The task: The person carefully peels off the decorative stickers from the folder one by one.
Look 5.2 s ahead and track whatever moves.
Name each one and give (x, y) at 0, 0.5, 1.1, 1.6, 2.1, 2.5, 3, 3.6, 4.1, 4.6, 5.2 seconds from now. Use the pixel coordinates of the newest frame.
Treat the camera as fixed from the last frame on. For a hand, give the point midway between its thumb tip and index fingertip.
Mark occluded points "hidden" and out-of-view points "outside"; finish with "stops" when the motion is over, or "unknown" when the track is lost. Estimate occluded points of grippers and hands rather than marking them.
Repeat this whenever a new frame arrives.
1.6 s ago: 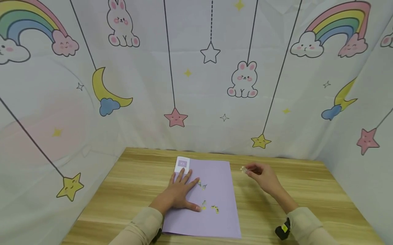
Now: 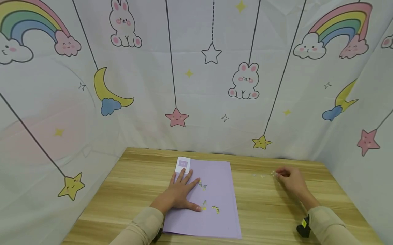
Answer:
right hand: (271, 173) (271, 174) (270, 175) (269, 175) (270, 176) (271, 176) (272, 176) (267, 167) (255, 159) (244, 160) (234, 162)

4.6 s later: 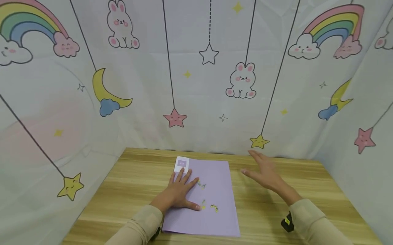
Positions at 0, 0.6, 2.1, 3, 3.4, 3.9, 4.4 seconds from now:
right hand: (241, 159) (232, 161) (198, 175) (196, 180) stops

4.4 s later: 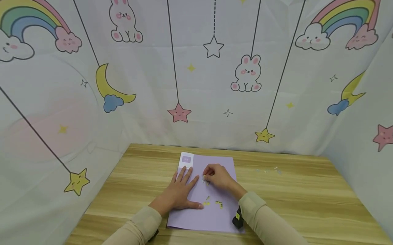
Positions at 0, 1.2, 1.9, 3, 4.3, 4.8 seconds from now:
small green-stemmed flower sticker: (204, 179) (207, 177) (216, 173) (228, 169) (273, 163) (286, 169)
right hand: (201, 175) (205, 173) (214, 171) (226, 168) (271, 162) (283, 166)

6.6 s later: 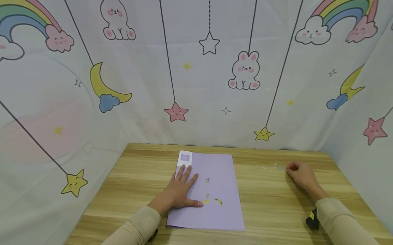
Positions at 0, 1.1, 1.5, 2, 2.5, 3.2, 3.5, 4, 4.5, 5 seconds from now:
right hand: (282, 169) (284, 169) (284, 167) (278, 157) (265, 152) (257, 156) (249, 159) (234, 161) (216, 168) (206, 174)

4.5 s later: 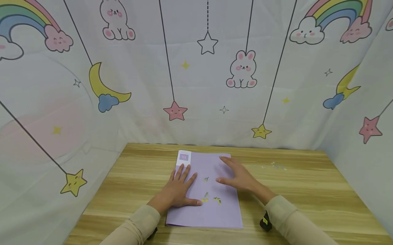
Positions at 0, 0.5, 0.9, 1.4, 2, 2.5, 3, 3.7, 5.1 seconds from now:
small purple flower sticker: (206, 179) (206, 179) (206, 179) (207, 178) (207, 179) (207, 177) (208, 177) (217, 171) (254, 164)
right hand: (215, 167) (205, 173) (204, 175) (203, 177) (205, 178) (205, 175) (206, 175) (215, 169) (251, 163)

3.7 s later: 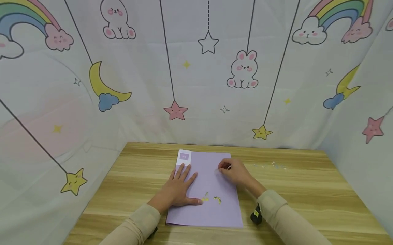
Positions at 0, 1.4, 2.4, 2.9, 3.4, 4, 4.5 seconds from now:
small purple flower sticker: (217, 171) (255, 165) (255, 169) stops
right hand: (215, 169) (251, 163) (253, 170) stops

